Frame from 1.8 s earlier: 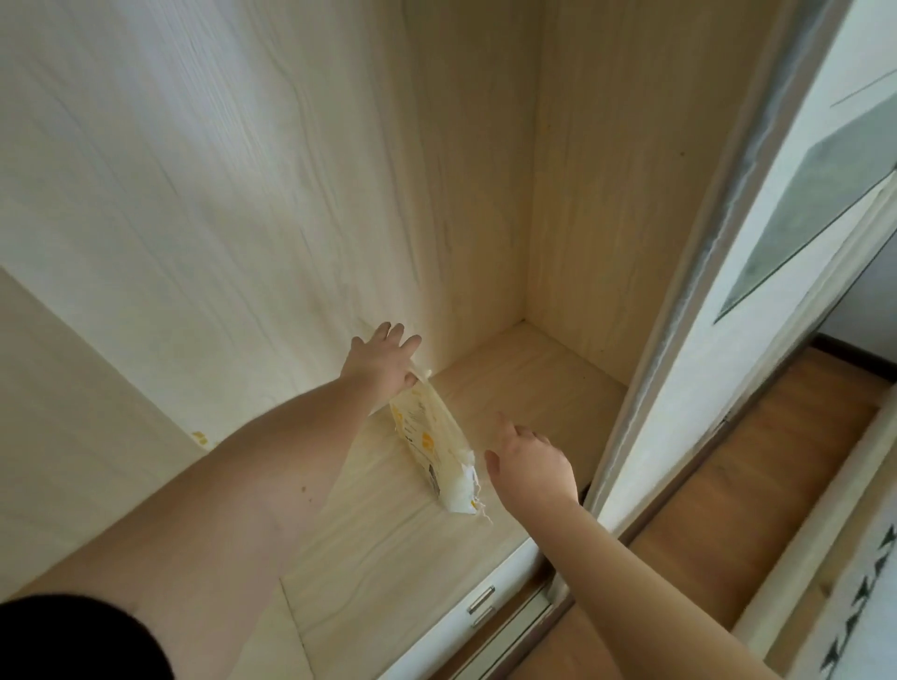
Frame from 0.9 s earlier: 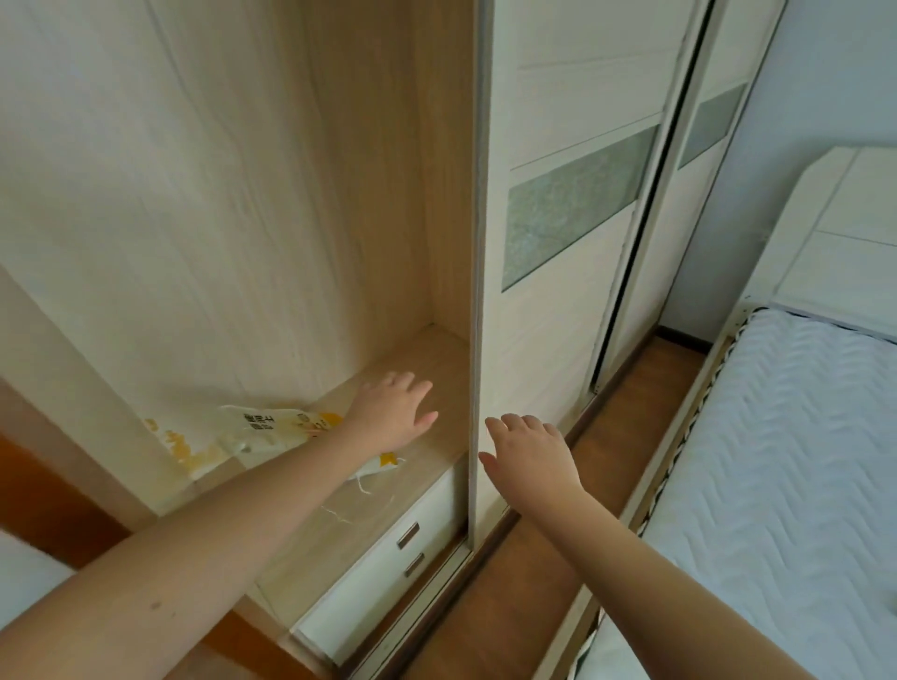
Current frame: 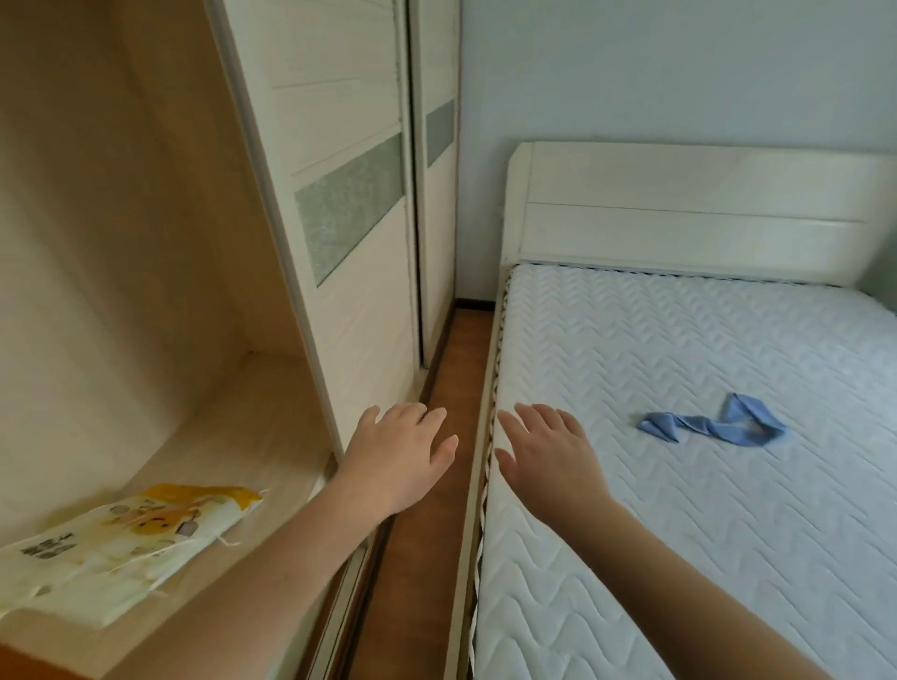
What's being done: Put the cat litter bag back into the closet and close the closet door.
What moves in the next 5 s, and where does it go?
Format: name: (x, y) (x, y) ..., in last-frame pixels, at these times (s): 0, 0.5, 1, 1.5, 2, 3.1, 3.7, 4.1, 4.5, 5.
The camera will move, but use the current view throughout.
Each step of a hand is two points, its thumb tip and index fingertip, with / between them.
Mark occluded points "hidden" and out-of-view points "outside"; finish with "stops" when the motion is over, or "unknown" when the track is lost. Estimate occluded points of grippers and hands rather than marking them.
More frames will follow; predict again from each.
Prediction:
left hand: (453, 432)/(443, 401) (575, 545)/(577, 490) outside unknown
right hand: (495, 447)/(501, 413) (618, 593)/(633, 542) outside unknown

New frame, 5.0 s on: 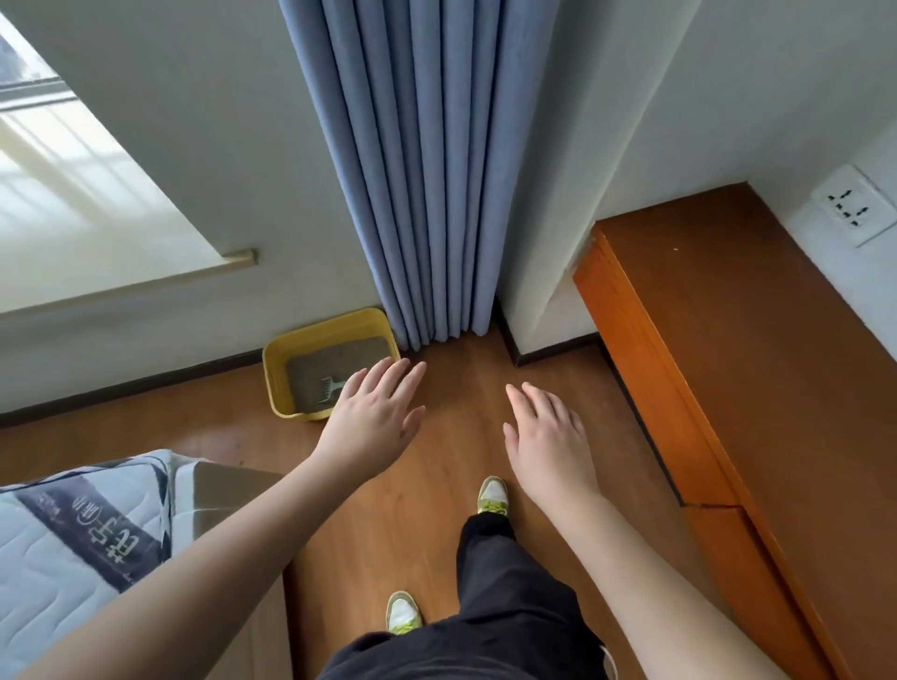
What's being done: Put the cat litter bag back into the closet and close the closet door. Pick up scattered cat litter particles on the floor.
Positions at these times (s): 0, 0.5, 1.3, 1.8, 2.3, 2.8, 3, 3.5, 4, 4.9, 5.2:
left hand: (423, 406)/(418, 365) (425, 352)/(421, 321) (435, 386)/(431, 361) (466, 380)/(467, 360) (471, 366)/(474, 360) (457, 366)/(467, 365) (458, 367)/(469, 366) (458, 369)/(469, 369) (470, 374)/(486, 378) (467, 369)/(484, 370) (464, 370)/(480, 370)
right hand: (509, 427)/(514, 388) (496, 357)/(498, 329) (487, 378)/(490, 360) (502, 366)/(505, 350) (504, 371)/(508, 359) (507, 373)/(505, 355) (508, 375)/(506, 356) (500, 374)/(502, 361) (473, 379)/(476, 380) (512, 381)/(513, 363) (509, 381)/(511, 359)

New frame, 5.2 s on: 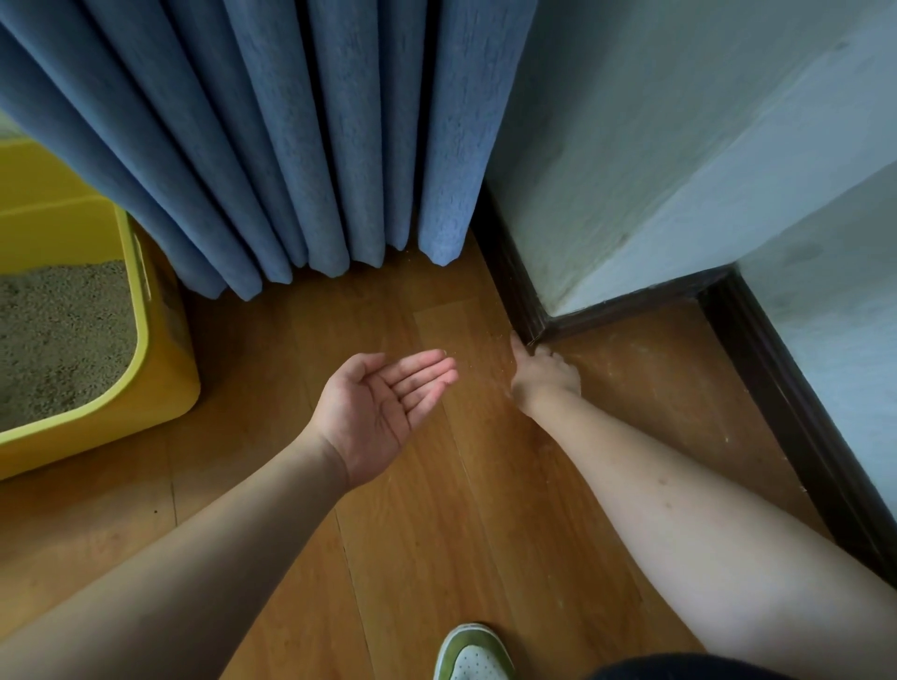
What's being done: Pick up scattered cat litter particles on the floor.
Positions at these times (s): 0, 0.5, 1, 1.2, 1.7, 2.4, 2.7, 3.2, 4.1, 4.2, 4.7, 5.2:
small bunch of cat litter granules: (397, 397) (407, 403) (402, 407) (397, 408) (410, 414) (358, 397) (325, 406) (343, 416) (274, 441) (246, 449) (197, 498) (178, 539)
left hand: (393, 360)/(447, 360) (404, 367)/(458, 367) (401, 373)/(453, 371) (395, 376)/(444, 371) (401, 382)/(455, 383) (347, 364)/(399, 353) (313, 374)/(366, 360) (331, 385)/(381, 373) (259, 411)/(312, 392) (233, 420)/(286, 400) (171, 475)/(226, 443) (157, 506)/(196, 476)
right hand: (512, 383)/(517, 327) (514, 391)/(514, 353) (520, 417)/(517, 362) (515, 383)/(516, 374) (417, 404)/(422, 403) (454, 355)/(459, 341) (456, 344)/(456, 346) (430, 342)/(427, 341) (335, 347)/(334, 336) (327, 350)/(329, 334) (326, 337)/(331, 341) (164, 529)/(167, 533)

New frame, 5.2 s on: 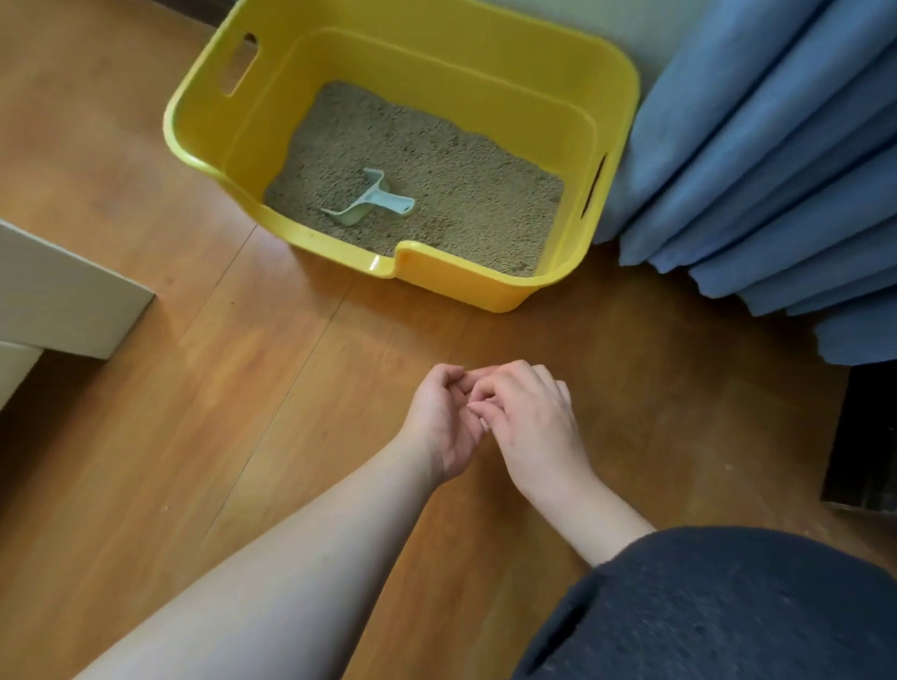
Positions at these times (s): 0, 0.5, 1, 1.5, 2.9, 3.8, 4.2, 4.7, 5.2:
small bunch of cat litter granules: (464, 409) (398, 437) (351, 427) (353, 421) (383, 429) (412, 420) (394, 430) (314, 425) (192, 408)
left hand: (465, 373)/(508, 377) (392, 406)/(435, 402) (344, 398)/(387, 389) (341, 391)/(384, 380) (377, 398)/(420, 395) (406, 389)/(443, 390) (386, 398)/(425, 396) (301, 396)/(338, 384) (170, 383)/(200, 358)
right hand: (477, 400)/(472, 403) (513, 357)/(506, 352) (431, 373)/(433, 358) (416, 352)/(416, 353) (491, 398)/(494, 392) (485, 367)/(485, 355) (478, 357)/(479, 361) (389, 346)/(381, 329) (298, 327)/(286, 341)

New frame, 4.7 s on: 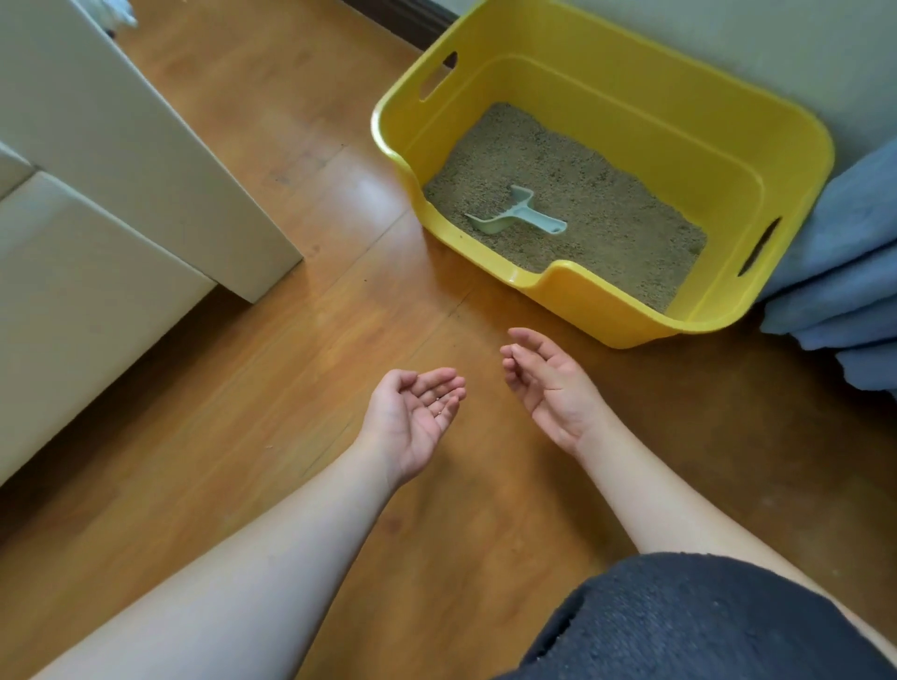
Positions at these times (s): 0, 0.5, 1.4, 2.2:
small bunch of cat litter granules: (428, 408) (337, 364) (218, 413) (333, 346)
left hand: (422, 378)/(458, 376) (323, 338)/(355, 323) (195, 390)/(221, 367) (305, 321)/(332, 296)
right hand: (513, 353)/(509, 336) (426, 316)/(414, 325) (364, 274)/(374, 281) (399, 297)/(399, 307)

